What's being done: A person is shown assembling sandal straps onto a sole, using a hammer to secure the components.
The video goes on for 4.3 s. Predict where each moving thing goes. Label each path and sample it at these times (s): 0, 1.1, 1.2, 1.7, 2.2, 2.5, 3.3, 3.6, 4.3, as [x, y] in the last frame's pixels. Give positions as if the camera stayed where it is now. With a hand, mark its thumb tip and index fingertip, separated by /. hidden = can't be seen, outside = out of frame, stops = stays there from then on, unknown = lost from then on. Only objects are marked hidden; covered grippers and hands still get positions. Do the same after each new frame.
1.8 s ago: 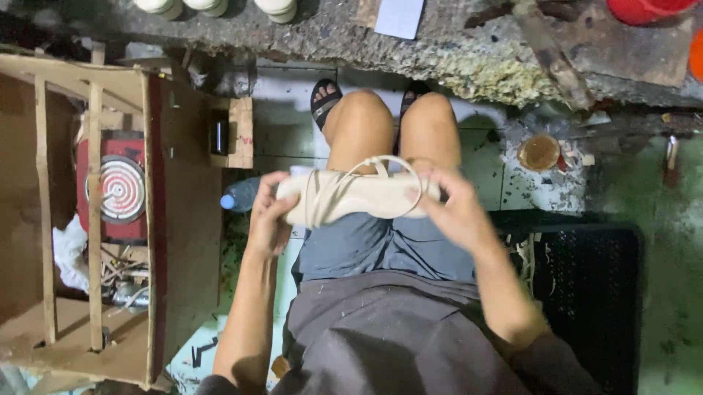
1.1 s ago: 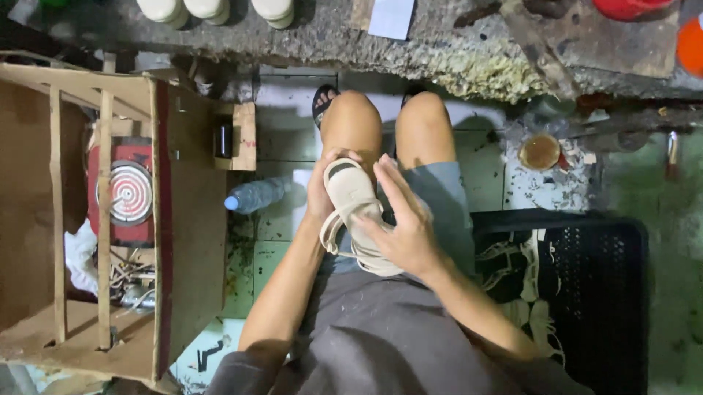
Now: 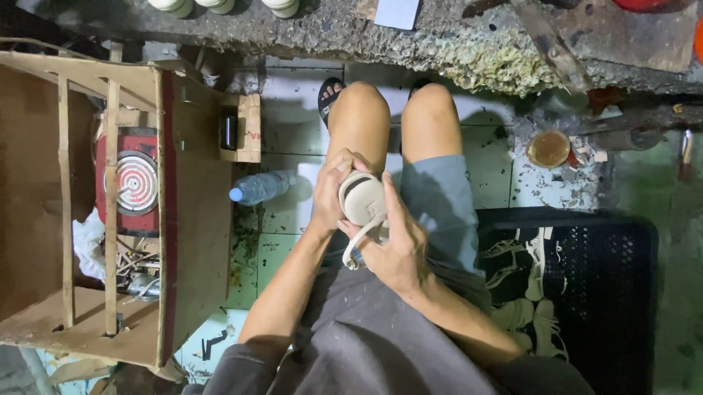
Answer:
cream strappy sandal with block heel: [365, 211] [358, 213] [353, 210] [395, 154] [393, 156] [391, 166] [386, 159] [393, 157] [393, 156]
left hand: [345, 163]/[368, 172] [345, 189]/[368, 173] [353, 191]/[363, 165] [339, 170]/[344, 146] [379, 170]/[374, 152] [381, 176]/[376, 160] [385, 162]/[367, 156] stops
right hand: [342, 222]/[383, 179] [333, 218]/[367, 177] [334, 218]/[362, 178] [403, 168]/[400, 148] [380, 173]/[378, 169] [402, 157]/[404, 155] [394, 160]/[396, 154] [404, 157]/[396, 143] [399, 157]/[404, 151]

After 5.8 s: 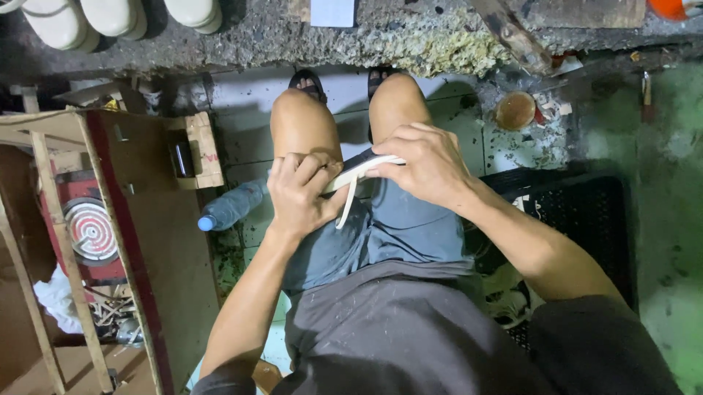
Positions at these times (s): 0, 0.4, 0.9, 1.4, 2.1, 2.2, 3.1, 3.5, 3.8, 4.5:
cream strappy sandal with block heel: [361, 167] [371, 166] [372, 165] [377, 165] [379, 166] [377, 166] [378, 169] [371, 169] [372, 168] [368, 164]
left hand: [350, 179]/[339, 172] [350, 180]/[340, 175] [350, 191]/[356, 156] [406, 164]/[407, 148] [399, 166]/[404, 159] [398, 166]/[404, 159] [424, 179]/[409, 158] [415, 172]/[407, 164] [406, 175]/[406, 163] [392, 170]/[404, 151]
right hand: [371, 170]/[375, 150] [384, 171]/[384, 152] [392, 169]/[394, 151] [406, 163]/[401, 151] [410, 165]/[405, 153] [407, 166]/[405, 158] [426, 172]/[414, 159] [411, 170]/[407, 162] [414, 170]/[408, 160] [407, 158]/[407, 161]

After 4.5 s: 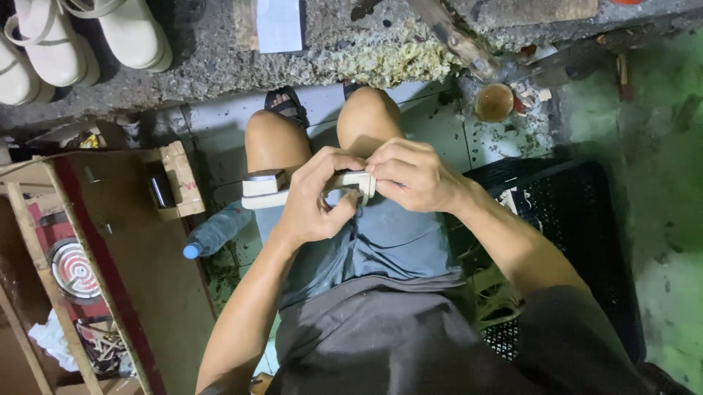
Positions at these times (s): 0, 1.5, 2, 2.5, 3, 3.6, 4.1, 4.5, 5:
cream strappy sandal with block heel: [330, 184] [324, 180] [328, 190] [334, 189] [335, 187] [381, 249] [358, 258] [347, 209] [345, 198]
left hand: [354, 188]/[363, 169] [352, 174]/[362, 161] [360, 190]/[362, 172] [371, 178]/[372, 171] [375, 181]/[371, 167] [378, 250]/[370, 236] [348, 243]/[340, 230] [322, 185]/[306, 154] [326, 159]/[323, 136]
right hand: [370, 173]/[370, 176] [363, 174]/[365, 160] [378, 178]/[369, 166] [379, 171]/[372, 168] [374, 178]/[373, 165] [376, 247]/[374, 239] [337, 243]/[340, 242] [329, 185]/[322, 146] [331, 172]/[327, 133]

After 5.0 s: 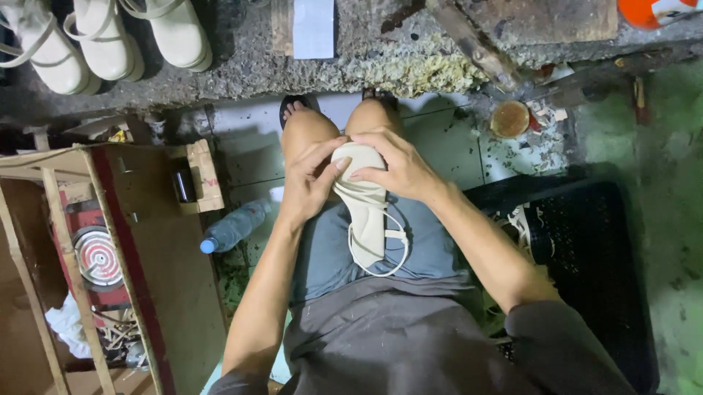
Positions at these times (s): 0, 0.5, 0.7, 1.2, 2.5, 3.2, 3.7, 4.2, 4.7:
cream strappy sandal with block heel: [364, 200] [365, 205] [366, 204] [368, 206] [351, 247] [330, 244] [315, 235] [310, 232] [371, 248]
left hand: [348, 161]/[346, 139] [349, 161]/[351, 150] [342, 158]/[348, 150] [342, 180]/[343, 163] [328, 233]/[333, 224] [303, 226]/[315, 221] [284, 215]/[295, 216] [281, 211]/[291, 214] [371, 243]/[341, 191]
right hand: [352, 174]/[351, 137] [351, 162]/[351, 154] [351, 158]/[353, 156] [351, 179]/[355, 155] [344, 231]/[345, 220] [323, 230]/[325, 221] [312, 224]/[311, 218] [309, 227]/[310, 217] [355, 236]/[355, 221]

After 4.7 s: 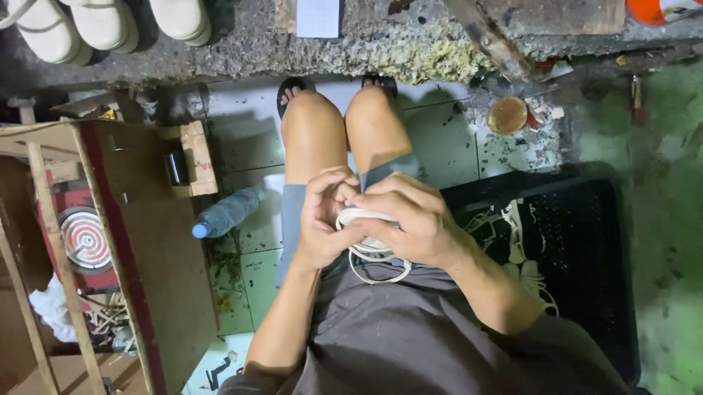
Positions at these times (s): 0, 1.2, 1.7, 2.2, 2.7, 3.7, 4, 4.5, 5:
cream strappy sandal with block heel: [368, 230] [396, 208] [340, 203] [302, 219] [334, 196] [338, 198] [337, 200] [344, 198] [344, 200]
left hand: [367, 226]/[339, 172] [398, 188]/[385, 162] [317, 185]/[305, 154] [294, 210]/[274, 191] [296, 208]/[281, 192] [308, 211]/[312, 197] [307, 213]/[311, 201] [327, 208]/[320, 200] [320, 210]/[316, 199]
right hand: [353, 216]/[354, 201] [408, 160]/[407, 159] [337, 184]/[340, 157] [286, 207]/[289, 189] [292, 207]/[288, 191] [326, 210]/[322, 184] [330, 212]/[323, 190] [343, 209]/[334, 193] [341, 204]/[327, 189]

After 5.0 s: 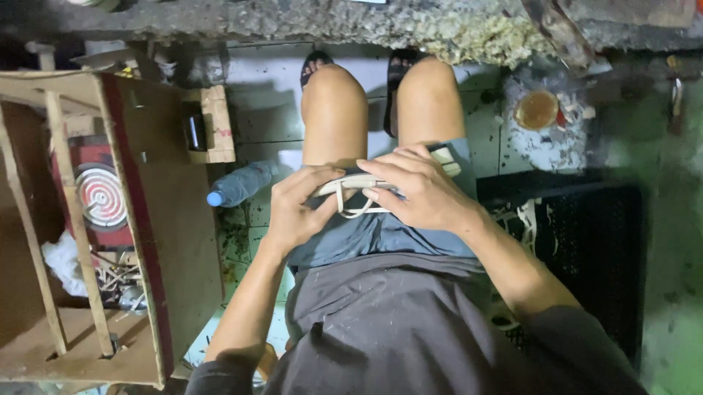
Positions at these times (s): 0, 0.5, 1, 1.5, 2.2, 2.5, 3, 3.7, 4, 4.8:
cream strappy sandal with block heel: [373, 180] [370, 182] [371, 183] [371, 184] [372, 185] [371, 180] [382, 176] [386, 178] [384, 177] [392, 177]
left hand: [348, 188]/[344, 177] [338, 189]/[341, 183] [338, 194]/[338, 182] [336, 193]/[341, 189] [343, 193]/[342, 185] [339, 195]/[336, 185] [366, 191]/[357, 174] [385, 200]/[367, 171] [377, 187]/[367, 172] [377, 189]/[366, 174]
right hand: [370, 184]/[357, 167] [351, 181]/[352, 182] [341, 192]/[340, 179] [346, 190]/[344, 185] [351, 184]/[353, 185] [363, 191]/[356, 172] [375, 187]/[374, 170] [388, 181]/[381, 167] [385, 179]/[384, 169] [399, 179]/[400, 168]

